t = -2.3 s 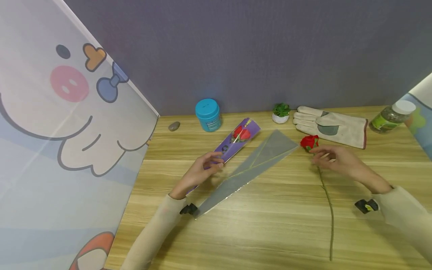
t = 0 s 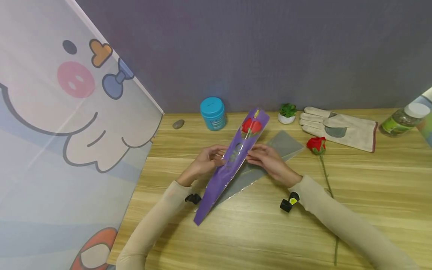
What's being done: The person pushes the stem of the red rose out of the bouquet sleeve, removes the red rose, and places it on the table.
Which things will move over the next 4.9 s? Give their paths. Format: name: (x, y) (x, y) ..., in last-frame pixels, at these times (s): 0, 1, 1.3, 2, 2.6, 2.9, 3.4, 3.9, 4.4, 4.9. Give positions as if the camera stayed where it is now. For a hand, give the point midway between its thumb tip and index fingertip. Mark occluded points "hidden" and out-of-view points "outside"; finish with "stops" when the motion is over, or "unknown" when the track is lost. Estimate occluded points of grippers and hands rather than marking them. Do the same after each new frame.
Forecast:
purple bouquet sleeve: (234, 159) (260, 166) (263, 161) (281, 142) (289, 133) (289, 135) (287, 138) (287, 139) stops
red rose with leafy stem: (238, 148) (265, 148) (267, 148) (286, 132) (295, 122) (294, 125) (292, 127) (292, 129) stops
left hand: (227, 157) (258, 163) (257, 164) (256, 174) (257, 181) (260, 179) stops
right hand: (250, 152) (269, 154) (272, 154) (292, 134) (304, 125) (303, 127) (299, 130) (297, 133) (295, 139) (293, 140)

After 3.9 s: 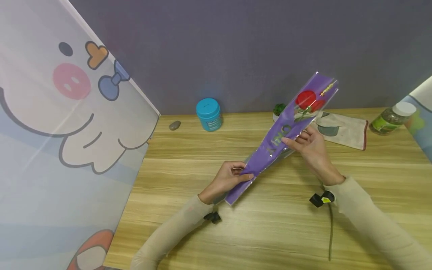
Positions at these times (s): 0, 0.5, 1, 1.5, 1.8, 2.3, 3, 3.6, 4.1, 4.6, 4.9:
red rose with leafy stem: (286, 128) (289, 130) (288, 131) (285, 128) (285, 126) (293, 114) (302, 105) (296, 106) (292, 109) (287, 110) (288, 109)
left hand: (254, 178) (255, 177) (256, 176) (258, 175) (259, 174) (263, 172) (260, 178) (265, 169) (268, 166) stops
right hand: (291, 132) (289, 138) (287, 139) (285, 137) (281, 140) (280, 139) (289, 132) (285, 134) (282, 136) stops

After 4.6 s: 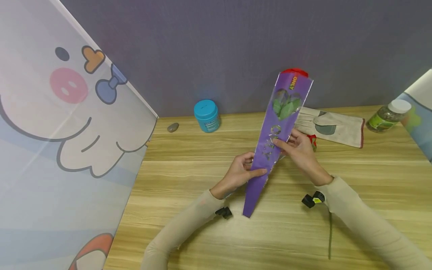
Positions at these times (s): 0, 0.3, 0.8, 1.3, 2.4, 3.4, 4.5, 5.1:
left hand: (268, 167) (268, 167) (266, 167) (265, 164) (266, 161) (266, 164) (267, 157) (267, 159)
right hand: (277, 135) (278, 135) (275, 135) (272, 138) (270, 145) (275, 140) (270, 142) (268, 148)

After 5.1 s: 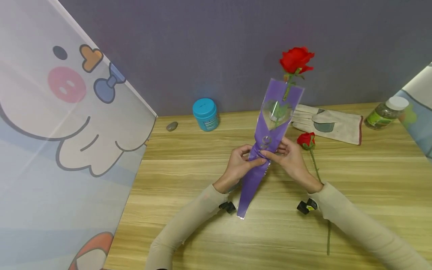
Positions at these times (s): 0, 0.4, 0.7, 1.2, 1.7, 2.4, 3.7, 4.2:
purple bouquet sleeve: (267, 140) (268, 140) (267, 141) (266, 145) (262, 148) (269, 156) (268, 158) hidden
red rose with leafy stem: (278, 113) (282, 110) (280, 111) (278, 115) (278, 120) (290, 131) (303, 122) hidden
left hand: (265, 157) (265, 159) (265, 157) (265, 157) (261, 162) (264, 172) (261, 175) unknown
right hand: (266, 146) (269, 144) (268, 145) (268, 147) (290, 128) (316, 107) (325, 103) unknown

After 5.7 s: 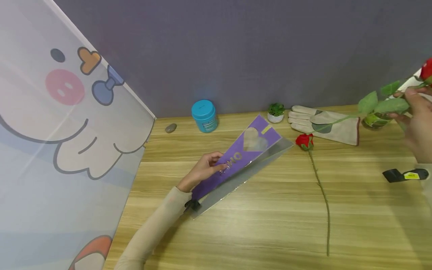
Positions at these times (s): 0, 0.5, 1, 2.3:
red rose with leafy stem: (353, 124) (375, 131) (362, 159) (339, 182)

